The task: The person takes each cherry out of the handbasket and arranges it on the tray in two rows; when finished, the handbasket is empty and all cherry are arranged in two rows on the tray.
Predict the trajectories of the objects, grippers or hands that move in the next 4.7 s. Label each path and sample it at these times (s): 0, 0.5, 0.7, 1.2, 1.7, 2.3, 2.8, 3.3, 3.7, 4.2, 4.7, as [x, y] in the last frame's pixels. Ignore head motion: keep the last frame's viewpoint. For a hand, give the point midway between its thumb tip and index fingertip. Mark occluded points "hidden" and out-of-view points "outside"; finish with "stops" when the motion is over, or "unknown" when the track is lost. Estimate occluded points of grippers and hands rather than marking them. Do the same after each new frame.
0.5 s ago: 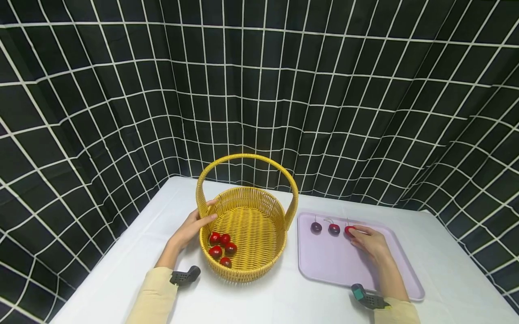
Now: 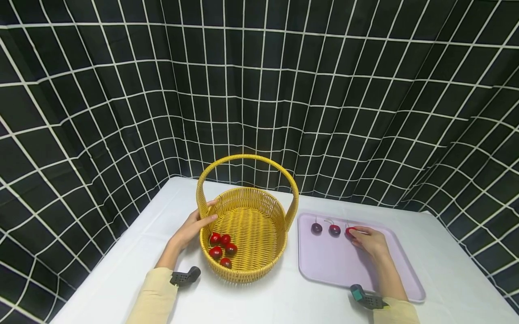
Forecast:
right hand: [359, 232] [359, 232] [361, 232] [371, 220] [373, 209] [368, 202] [350, 205] [324, 212] [309, 218] [286, 225] [259, 231]

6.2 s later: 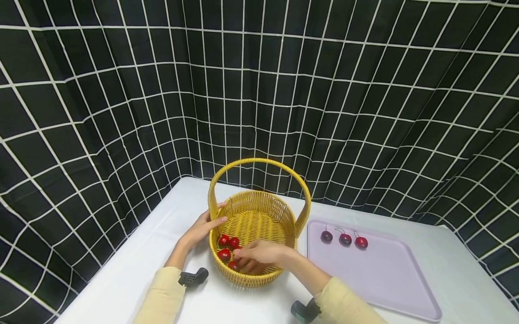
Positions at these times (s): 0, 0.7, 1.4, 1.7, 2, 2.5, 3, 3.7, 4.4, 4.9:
red cherry: [233, 265] [233, 264] [243, 253] [252, 244] [263, 242] [285, 242] [317, 240] [359, 228] [371, 231] [378, 235]
right hand: [240, 257] [236, 267] [246, 253] [256, 243] [265, 241] [288, 241] [321, 239] [366, 228] [379, 230] [387, 234]

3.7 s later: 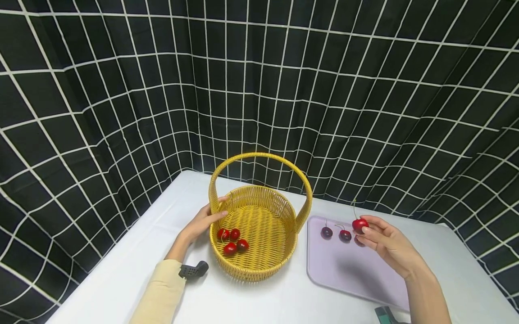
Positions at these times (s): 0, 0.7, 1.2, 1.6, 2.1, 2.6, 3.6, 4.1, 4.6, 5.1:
red cherry: [360, 226] [372, 228] [379, 233] [382, 239] [380, 244] stops
right hand: [367, 226] [380, 228] [388, 232] [387, 238] [386, 243] [385, 244] [395, 244] [400, 234] [404, 219] [387, 215]

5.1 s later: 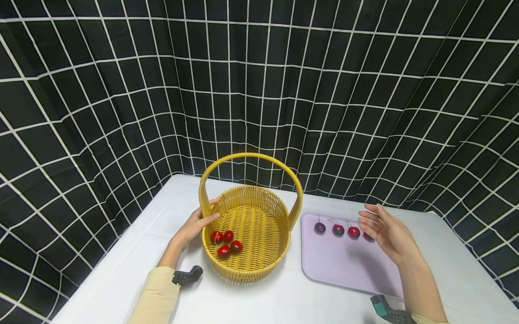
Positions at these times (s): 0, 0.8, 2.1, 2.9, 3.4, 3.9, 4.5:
right hand: [376, 208] [348, 213] [270, 227] [249, 231] [240, 240] [235, 252] [236, 246]

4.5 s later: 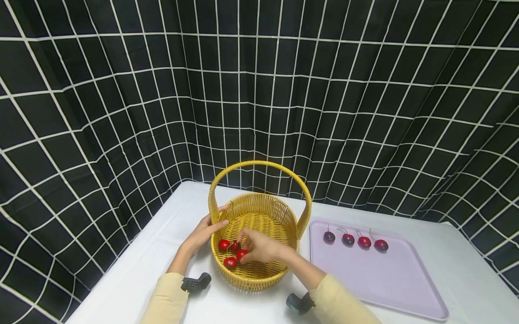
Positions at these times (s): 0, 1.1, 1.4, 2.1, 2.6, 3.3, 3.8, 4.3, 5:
red cherry: [242, 257] [259, 247] [267, 245] [297, 249] [325, 244] [332, 256] [329, 262] stops
right hand: [244, 253] [261, 250] [271, 247] [302, 250] [330, 245] [336, 257] [335, 263] stops

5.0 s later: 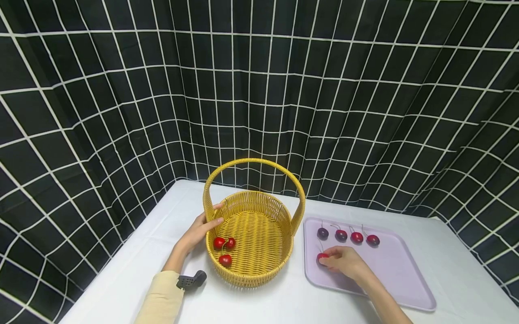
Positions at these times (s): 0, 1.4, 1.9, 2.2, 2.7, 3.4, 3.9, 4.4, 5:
right hand: [327, 260] [345, 239] [332, 241] [317, 239] [290, 236] [259, 241] [247, 252] [234, 258] [229, 265]

